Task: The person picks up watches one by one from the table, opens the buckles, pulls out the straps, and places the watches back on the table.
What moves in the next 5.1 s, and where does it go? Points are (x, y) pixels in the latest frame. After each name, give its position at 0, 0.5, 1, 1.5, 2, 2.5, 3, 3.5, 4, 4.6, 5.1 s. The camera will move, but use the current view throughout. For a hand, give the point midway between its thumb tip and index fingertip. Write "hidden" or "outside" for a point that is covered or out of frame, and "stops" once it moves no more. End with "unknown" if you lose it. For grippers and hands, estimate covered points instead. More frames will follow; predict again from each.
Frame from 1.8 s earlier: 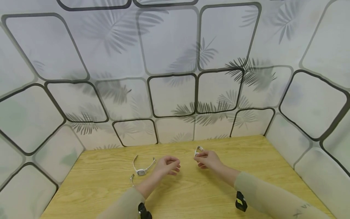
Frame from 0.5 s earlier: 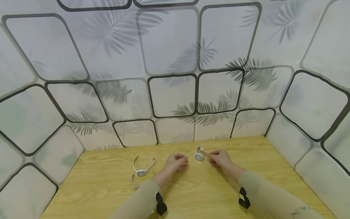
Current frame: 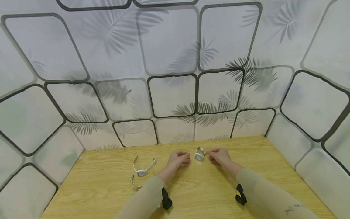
white wristwatch: (200, 154) (200, 154) (199, 154) (199, 154) (199, 156) (197, 157) (194, 158) (191, 160) (186, 163) (182, 166) (179, 168)
left hand: (189, 154) (191, 153) (193, 152) (194, 153) (195, 155) (193, 156) (191, 157) (188, 159) (184, 162) (179, 166) (176, 169)
right hand: (208, 152) (207, 152) (204, 152) (203, 153) (202, 154) (199, 154) (197, 155) (193, 157) (188, 160) (184, 163) (182, 165)

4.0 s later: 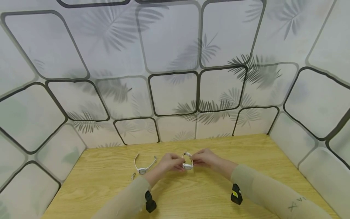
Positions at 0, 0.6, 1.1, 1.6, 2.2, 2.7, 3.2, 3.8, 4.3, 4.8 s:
white wristwatch: (188, 161) (184, 164) (180, 167) (178, 170) (178, 173) (177, 174) (178, 176) (178, 178) stops
left hand: (185, 160) (180, 164) (178, 168) (175, 170) (174, 174) stops
right hand: (190, 159) (185, 162) (183, 164) (182, 165) (181, 169) (180, 171) (181, 173) (181, 175) (179, 173) (178, 172)

